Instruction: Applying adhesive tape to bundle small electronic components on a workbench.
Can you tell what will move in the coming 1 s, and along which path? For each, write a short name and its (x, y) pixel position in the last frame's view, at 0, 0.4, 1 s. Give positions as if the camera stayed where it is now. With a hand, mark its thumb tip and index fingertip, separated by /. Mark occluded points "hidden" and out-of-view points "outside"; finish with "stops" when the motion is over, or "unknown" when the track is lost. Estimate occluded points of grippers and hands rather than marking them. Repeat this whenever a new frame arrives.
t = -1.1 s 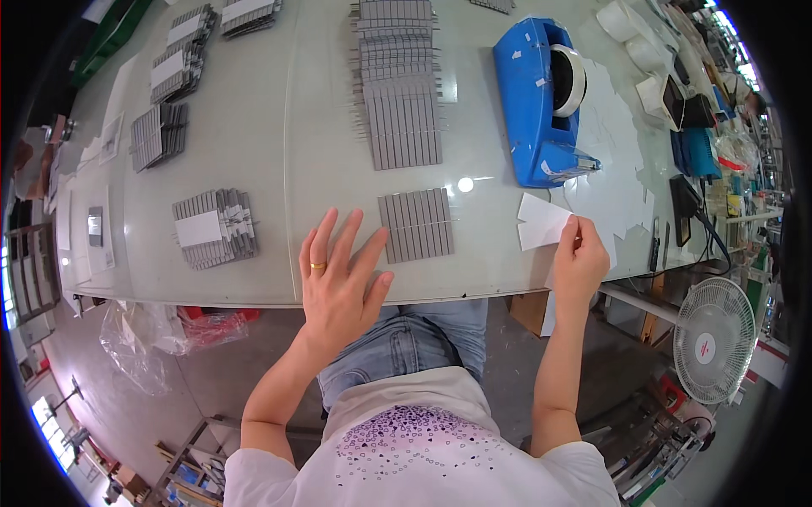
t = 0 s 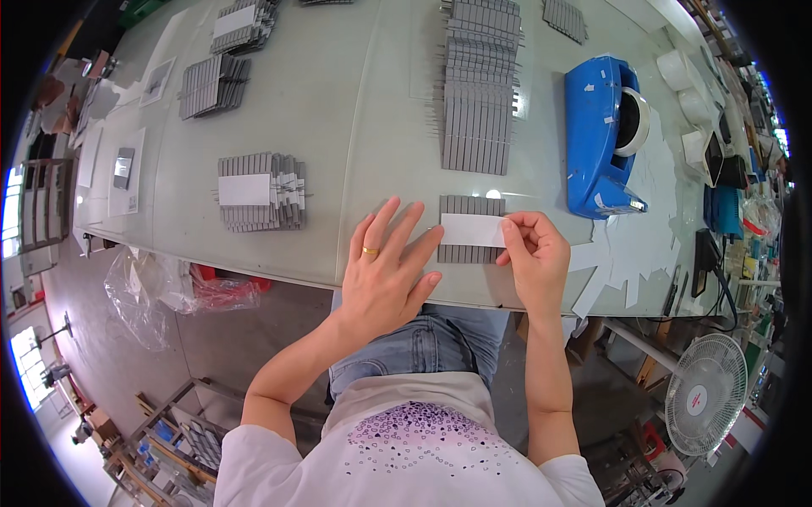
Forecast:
right hand: (506, 221)/(503, 222) (526, 217)/(524, 217) (628, 222)/(626, 221)

